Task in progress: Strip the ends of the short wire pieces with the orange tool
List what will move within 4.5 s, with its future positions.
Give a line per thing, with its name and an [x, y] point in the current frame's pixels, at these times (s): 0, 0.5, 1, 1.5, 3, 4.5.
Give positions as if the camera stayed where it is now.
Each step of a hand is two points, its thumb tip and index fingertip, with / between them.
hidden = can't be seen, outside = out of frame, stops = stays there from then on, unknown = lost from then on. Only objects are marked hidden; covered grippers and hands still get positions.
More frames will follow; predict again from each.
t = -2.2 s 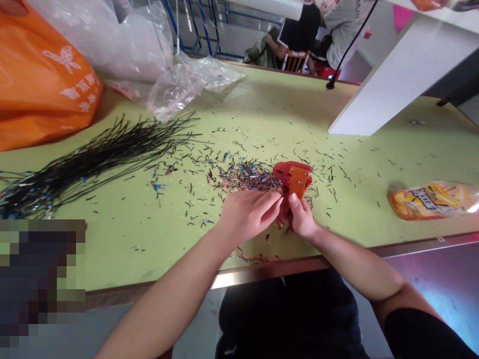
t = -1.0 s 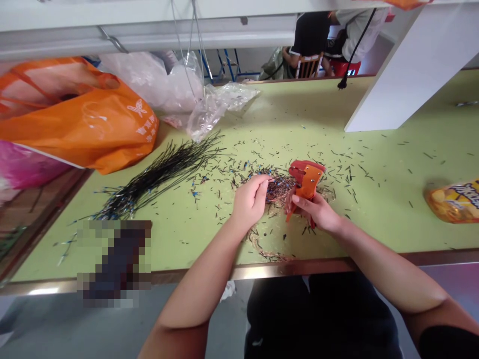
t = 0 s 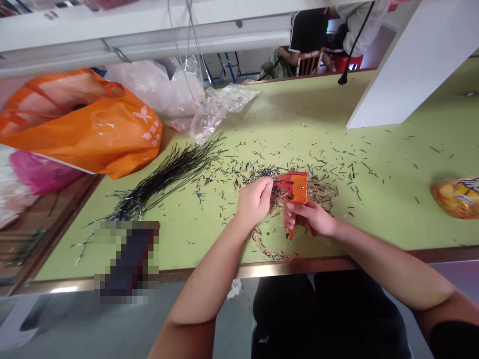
right hand: [288, 205]/[292, 218] [295, 196]/[292, 214] [293, 194]/[295, 216] [292, 199]/[296, 221] [292, 216]/[280, 212] [293, 212]/[288, 218]

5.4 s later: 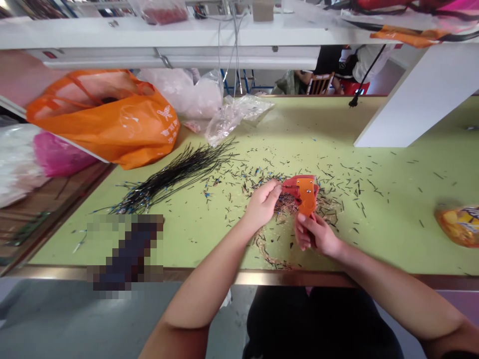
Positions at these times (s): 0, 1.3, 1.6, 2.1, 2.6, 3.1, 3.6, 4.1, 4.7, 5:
short black wire pieces: [282, 185] [295, 197] [297, 198] [300, 202] [302, 201] [302, 203] [279, 185] stops
left hand: [284, 184]/[278, 198] [289, 200]/[292, 205] [291, 201]/[291, 207] [294, 204]/[293, 211] [295, 205]/[295, 212] [294, 206]/[294, 213] [277, 187]/[279, 197] [275, 189]/[278, 189] stops
right hand: [298, 214]/[302, 230] [307, 218]/[294, 230] [299, 221]/[290, 218] [301, 216]/[292, 222] [303, 215]/[297, 226] [304, 214]/[301, 231] [314, 209]/[301, 226] [317, 206]/[304, 226] [310, 213]/[298, 231] [310, 213]/[298, 230]

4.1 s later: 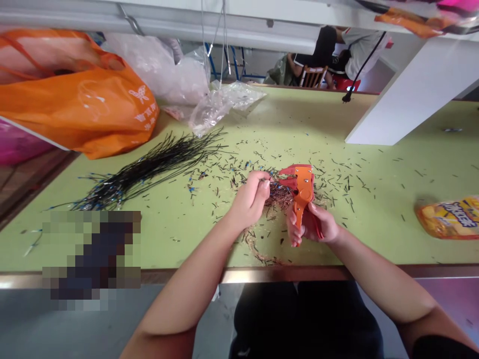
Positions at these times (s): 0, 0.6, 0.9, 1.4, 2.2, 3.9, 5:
short black wire pieces: [270, 179] [272, 181] [274, 180] [274, 181] [270, 181] [288, 192] [296, 198]
left hand: [267, 184]/[270, 184] [268, 182]/[269, 184] [267, 184]/[270, 185] [269, 186]/[271, 183] [264, 185]/[266, 185] [281, 196]/[286, 196] [287, 204]/[294, 202]
right hand: [309, 202]/[296, 222] [303, 209]/[290, 227] [303, 209]/[290, 226] [302, 208]/[290, 223] [293, 211]/[295, 227] unknown

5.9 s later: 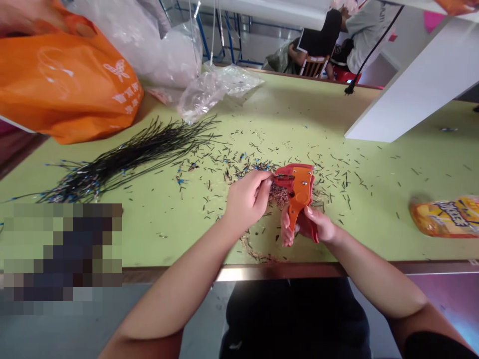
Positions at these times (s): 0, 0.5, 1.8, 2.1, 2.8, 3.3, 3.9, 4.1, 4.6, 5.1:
orange wire stripper: [300, 191] [298, 193] [333, 192] [334, 177] [310, 188] stops
short black wire pieces: [273, 176] [270, 180] [254, 172] [262, 174] [288, 191] [284, 187] [291, 193] stops
left hand: [267, 180]/[272, 181] [266, 180]/[269, 185] [246, 170]/[253, 172] [258, 173]/[261, 174] [280, 193]/[282, 196] [277, 190]/[279, 193] [284, 196]/[284, 202] [285, 199]/[287, 203] stops
right hand: [305, 207]/[288, 227] [306, 212]/[289, 230] [327, 207]/[311, 221] [326, 192]/[305, 196] [295, 210]/[277, 206] [285, 214]/[281, 210] [292, 206]/[282, 202] [299, 205]/[286, 204] [301, 206]/[289, 215] [300, 207]/[290, 221]

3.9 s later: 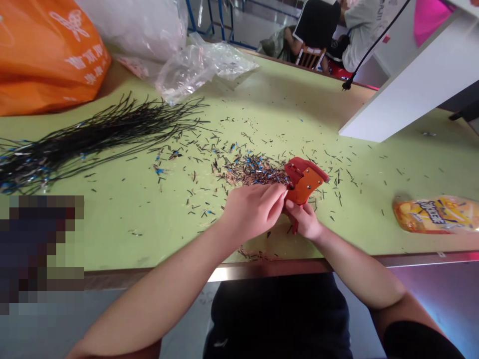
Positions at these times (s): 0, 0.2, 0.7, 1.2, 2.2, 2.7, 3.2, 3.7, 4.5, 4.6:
orange wire stripper: [304, 185] [306, 186] [307, 186] [305, 186] [296, 190] [294, 189] [293, 187] [292, 189] stops
short black wire pieces: [287, 188] [289, 191] [290, 194] [289, 192] [268, 172] stops
left hand: [280, 192]/[279, 198] [281, 195]/[282, 200] [281, 198]/[285, 202] [280, 197]/[285, 199] [259, 177]/[264, 180] [258, 179]/[263, 179] [260, 176]/[261, 176] [255, 175]/[257, 174] [247, 182]/[261, 174] [249, 183]/[262, 175]
right hand: [286, 202]/[276, 198] [294, 201]/[279, 200] [297, 203]/[282, 211] [296, 204]/[283, 218] [305, 201]/[283, 226] [299, 198]/[284, 222] [298, 196]/[280, 218] [297, 201]/[285, 220] [292, 211]/[289, 227] [289, 210]/[288, 228]

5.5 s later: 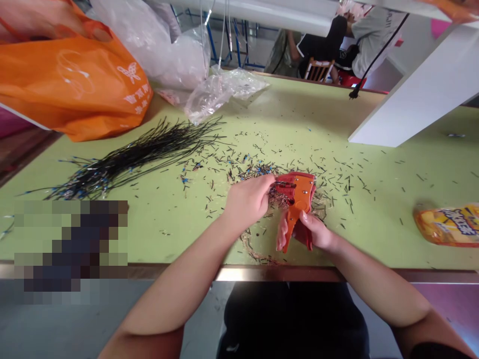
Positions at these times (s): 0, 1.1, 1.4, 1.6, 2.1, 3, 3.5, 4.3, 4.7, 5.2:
orange wire stripper: [300, 199] [300, 196] [305, 198] [379, 191] [307, 193] [303, 194] [302, 194] [301, 200] [358, 187] [318, 192]
short black wire pieces: [275, 178] [276, 177] [277, 178] [230, 149] [271, 174] [277, 177] [277, 176] [273, 176] [239, 154] [281, 179]
left hand: [259, 189]/[272, 184] [258, 187]/[272, 183] [257, 186]/[274, 185] [226, 158]/[237, 160] [263, 178]/[267, 176] [265, 183]/[273, 182] [260, 184]/[272, 181] [253, 188]/[271, 182] [229, 158]/[237, 158] [271, 186]/[278, 183]
right hand: [301, 211]/[288, 232] [303, 210]/[297, 231] [307, 218]/[296, 236] [363, 206]/[338, 225] [310, 202]/[292, 222] [307, 203]/[292, 224] [305, 204]/[291, 226] [297, 219]/[293, 232] [336, 202]/[316, 212] [311, 207]/[289, 212]

